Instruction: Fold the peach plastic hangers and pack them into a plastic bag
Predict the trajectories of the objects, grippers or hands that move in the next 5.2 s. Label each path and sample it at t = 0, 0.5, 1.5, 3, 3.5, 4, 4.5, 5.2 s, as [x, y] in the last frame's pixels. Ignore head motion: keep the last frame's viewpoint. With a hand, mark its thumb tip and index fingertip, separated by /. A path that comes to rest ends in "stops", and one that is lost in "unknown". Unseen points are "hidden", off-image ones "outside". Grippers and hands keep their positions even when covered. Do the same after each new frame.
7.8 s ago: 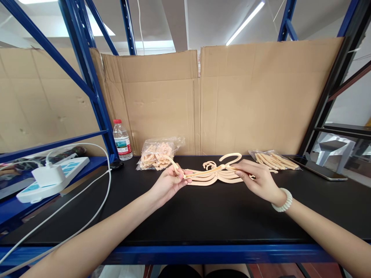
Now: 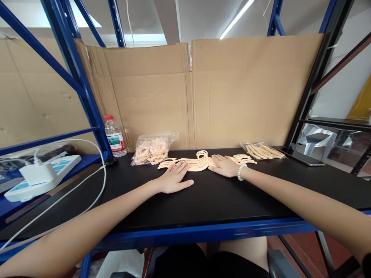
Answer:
left hand: [193, 182]/[191, 165] [185, 177]/[186, 164] [183, 175]/[185, 176] [178, 171]/[176, 170] [180, 168]/[173, 169] [179, 167]/[172, 168] [180, 167]/[172, 168] [193, 152]/[188, 157]
right hand: [208, 167]/[211, 157] [222, 158]/[218, 152] [233, 168]/[232, 169] [230, 164]/[231, 163] [234, 163]/[232, 164] [232, 163]/[227, 164] [231, 164]/[227, 162] [209, 149]/[207, 142]

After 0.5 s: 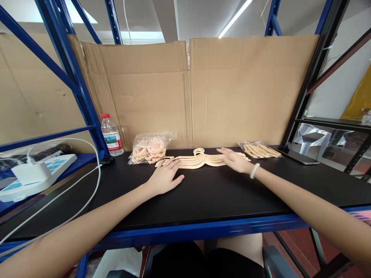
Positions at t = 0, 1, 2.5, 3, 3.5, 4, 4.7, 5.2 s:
peach folding plastic hanger: [203, 164] [205, 169] [200, 165] [200, 165] [199, 165] [199, 164] [198, 167] [199, 181]
left hand: [183, 176]/[183, 163] [181, 175]/[182, 176] [176, 171]/[174, 170] [177, 168]/[170, 169] [176, 167]/[169, 168] [177, 167]/[170, 168] [190, 151]/[186, 157] [194, 165]/[191, 169]
right hand: [219, 158]/[215, 152] [230, 168]/[229, 168] [227, 164]/[228, 163] [231, 162]/[229, 163] [229, 163]/[225, 163] [228, 164]/[225, 162] [206, 149]/[204, 142] [202, 163]/[195, 164]

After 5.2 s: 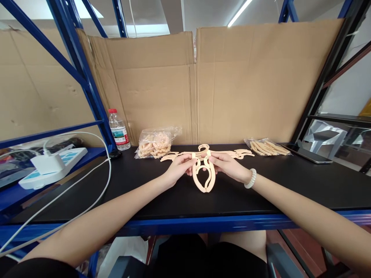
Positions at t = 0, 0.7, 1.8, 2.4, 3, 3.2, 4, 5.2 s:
peach folding plastic hanger: [203, 176] [204, 172] [204, 176] [199, 186] [198, 185] [198, 185] [195, 183] [197, 181]
left hand: [199, 160]/[195, 164] [204, 164]/[205, 161] [205, 164]/[203, 169] [199, 174]/[192, 177] [197, 174]/[196, 175] [198, 173]/[196, 176] [197, 172]/[197, 176] [181, 166]/[183, 161]
right hand: [206, 158]/[199, 159] [204, 162]/[208, 156] [202, 167]/[201, 161] [205, 175]/[207, 180] [204, 179]/[204, 186] [203, 179]/[201, 185] [205, 177]/[198, 181] [225, 160]/[224, 160]

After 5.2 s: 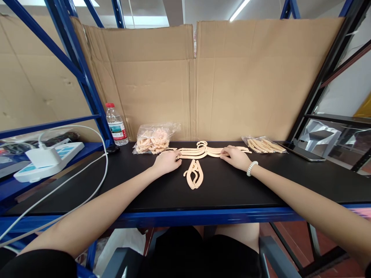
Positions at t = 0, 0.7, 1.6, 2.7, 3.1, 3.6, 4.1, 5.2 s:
peach folding plastic hanger: [206, 154] [206, 150] [207, 147] [204, 144] [203, 143] [201, 141] [206, 149] [206, 168]
left hand: [179, 161]/[181, 157] [180, 157]/[182, 156] [186, 157]/[187, 154] [182, 153]/[182, 153] [182, 153]/[183, 152] [185, 148]/[181, 150] [188, 146]/[184, 148] [202, 157]/[200, 160]
right hand: [223, 156]/[222, 156] [223, 152]/[224, 154] [223, 152]/[221, 150] [226, 146]/[230, 144] [223, 151]/[220, 148] [220, 152]/[220, 147] [230, 138]/[235, 141] [211, 161]/[211, 160]

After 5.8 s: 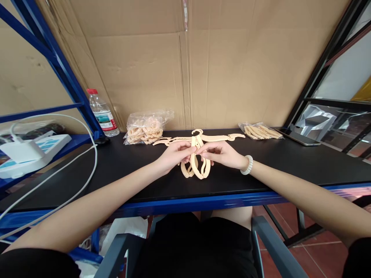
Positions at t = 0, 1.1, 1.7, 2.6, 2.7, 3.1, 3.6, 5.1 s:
peach folding plastic hanger: [201, 139] [201, 139] [201, 139] [201, 140] [201, 141] [201, 140] [200, 141] [198, 131]
left hand: [200, 150]/[196, 153] [188, 183]/[197, 162] [184, 178]/[196, 162] [179, 146]/[178, 144] [175, 148]/[174, 144] [172, 149]/[171, 145] [170, 148]/[169, 150] [177, 142]/[176, 138]
right hand: [202, 156]/[196, 156] [205, 158]/[203, 160] [209, 177]/[201, 160] [216, 143]/[213, 143] [221, 139]/[219, 137] [225, 141]/[220, 136] [222, 144]/[218, 143] [218, 137]/[220, 140]

